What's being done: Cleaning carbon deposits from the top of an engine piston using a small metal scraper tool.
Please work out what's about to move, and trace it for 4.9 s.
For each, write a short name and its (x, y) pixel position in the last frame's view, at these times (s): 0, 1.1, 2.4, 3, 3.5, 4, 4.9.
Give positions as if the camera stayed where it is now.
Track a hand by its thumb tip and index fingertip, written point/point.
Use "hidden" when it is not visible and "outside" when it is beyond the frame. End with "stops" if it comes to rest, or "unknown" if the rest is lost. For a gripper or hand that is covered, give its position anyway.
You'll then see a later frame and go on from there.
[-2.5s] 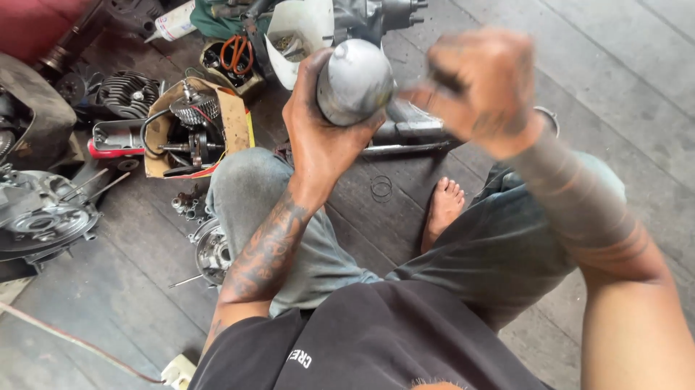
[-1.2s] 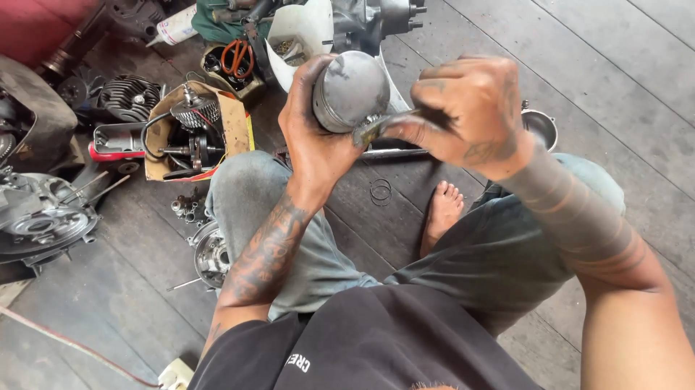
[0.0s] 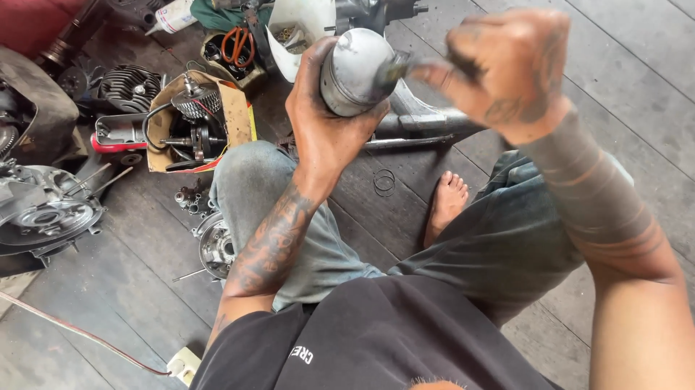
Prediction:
gray metal engine piston: (356, 71) (358, 66) (357, 69) (363, 72) (354, 92) (358, 108) (376, 119)
small wire scraper brush: (429, 65) (427, 78) (412, 95) (425, 93) (451, 75) (479, 57) (443, 78)
left hand: (380, 101)/(339, 40) (381, 97)/(338, 33) (378, 96)/(339, 37) (386, 99)/(346, 40) (385, 115)/(336, 55) (388, 132)/(345, 63) (390, 159)/(375, 78)
right hand: (401, 76)/(479, 78) (398, 88)/(472, 85) (384, 107)/(455, 98) (397, 106)/(471, 96) (461, 7)/(533, 25) (454, 86)/(503, 65) (420, 87)/(499, 90)

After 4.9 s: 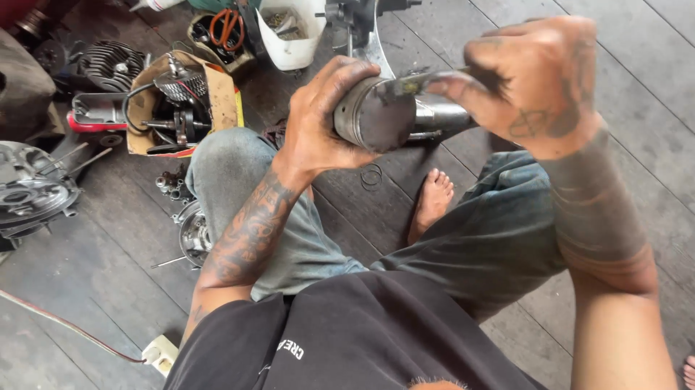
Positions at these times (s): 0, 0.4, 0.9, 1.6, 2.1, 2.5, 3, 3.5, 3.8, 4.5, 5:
gray metal engine piston: (375, 114) (375, 110) (371, 107) (371, 105) (370, 103) (373, 104) (373, 106) (379, 103) (371, 99) (365, 112) (367, 121)
small wire scraper brush: (445, 76) (434, 112) (438, 82) (444, 75) (441, 88) (438, 85) (435, 89) (414, 115) (436, 74) (434, 114) (417, 136)
left hand: (386, 155)/(376, 70) (390, 144)/(379, 70) (386, 144)/(371, 68) (386, 141)/(369, 68) (387, 130)/(370, 62) (383, 134)/(371, 63) (389, 131)/(372, 64) (386, 136)/(379, 61) (386, 136)/(371, 65) (386, 149)/(370, 67) (390, 149)/(373, 67)
right hand: (422, 83)/(499, 92) (412, 126)/(475, 125) (411, 96)/(494, 106) (408, 87)/(485, 91) (416, 93)/(492, 105) (415, 90)/(482, 103) (412, 96)/(474, 109) (390, 117)/(452, 126) (413, 98)/(472, 104) (410, 122)/(476, 118) (410, 133)/(473, 122)

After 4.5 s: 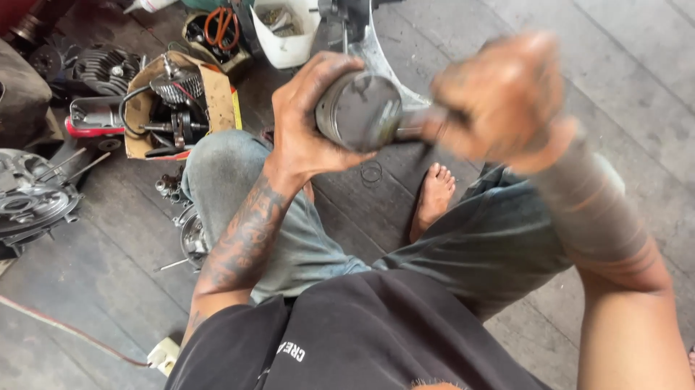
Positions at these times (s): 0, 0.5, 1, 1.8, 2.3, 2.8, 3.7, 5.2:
gray metal engine piston: (358, 110) (360, 119) (341, 113) (352, 91) (357, 111) (348, 87) (360, 96) (363, 92)
small wire scraper brush: (429, 109) (412, 134) (436, 94) (477, 29) (480, 11) (430, 71) (430, 56) (418, 83)
left hand: (381, 147)/(361, 64) (385, 148)/(363, 64) (374, 131)/(344, 65) (381, 118)/(341, 43) (386, 123)/(349, 61) (372, 105)/(334, 37) (365, 111)/(354, 50) (381, 111)/(358, 49)

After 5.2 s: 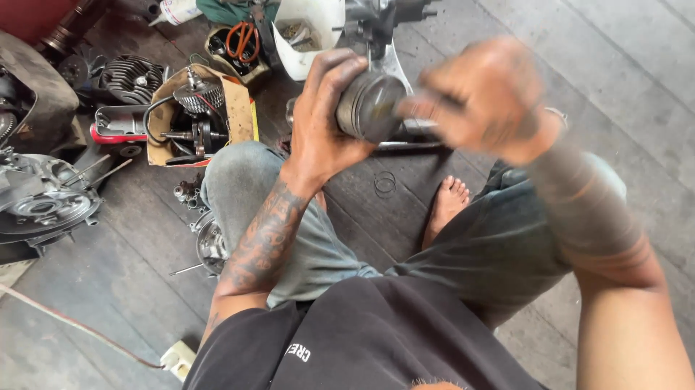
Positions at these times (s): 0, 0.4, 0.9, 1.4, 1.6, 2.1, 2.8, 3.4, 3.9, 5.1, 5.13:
gray metal engine piston: (370, 106) (369, 115) (373, 108) (379, 121) (380, 121) (379, 121) (374, 122) (380, 125) (383, 127) stops
small wire scraper brush: (424, 97) (417, 103) (431, 77) (438, 81) (435, 86) (439, 92) (428, 106) (432, 96) (425, 110) (443, 102) (441, 100)
left hand: (388, 123)/(366, 65) (388, 114)/(363, 64) (389, 122)/(369, 66) (390, 142)/(382, 79) (385, 153)/(384, 81) (391, 144)/(383, 80) (388, 137)/(377, 76) (390, 142)/(382, 79) (394, 143)/(383, 80) (395, 158)/(390, 88) (398, 152)/(391, 88)
right hand: (398, 110)/(449, 118) (406, 96)/(473, 111) (405, 99)/(458, 108) (418, 98)/(486, 109) (407, 109)/(483, 111) (413, 106)/(475, 113) (410, 105)/(467, 112) (413, 100)/(481, 106) (417, 111)/(485, 116) (423, 108)/(491, 111) (421, 109)/(488, 111)

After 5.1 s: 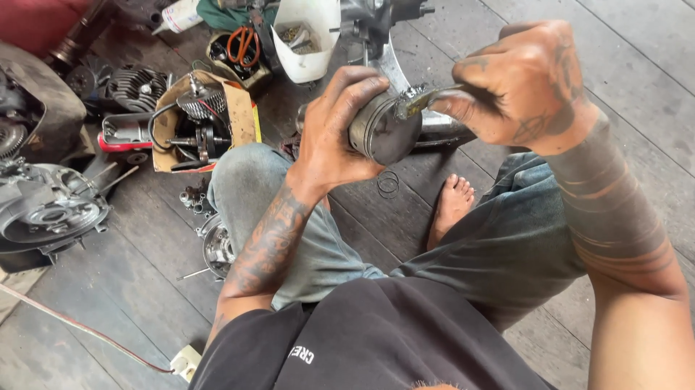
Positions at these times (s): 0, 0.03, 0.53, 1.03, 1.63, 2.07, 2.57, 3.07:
gray metal engine piston: (384, 128) (385, 127) (390, 123) (390, 128) (393, 126) (395, 127) (379, 149) (372, 151)
small wire scraper brush: (445, 94) (443, 93) (442, 103) (437, 109) (435, 107) (421, 126) (466, 83) (509, 42)
left hand: (398, 153)/(391, 81) (400, 146)/(391, 81) (407, 144)/(396, 80) (400, 155)/(394, 81) (395, 150)/(395, 76) (403, 152)/(404, 82) (403, 151)/(382, 103) (394, 159)/(378, 110)
right hand: (424, 101)/(494, 103) (423, 102)/(492, 103) (420, 112)/(487, 109) (426, 108)/(490, 113) (426, 106)/(493, 111) (409, 132)/(444, 127) outside/(602, 18) (485, 49)/(555, 70)

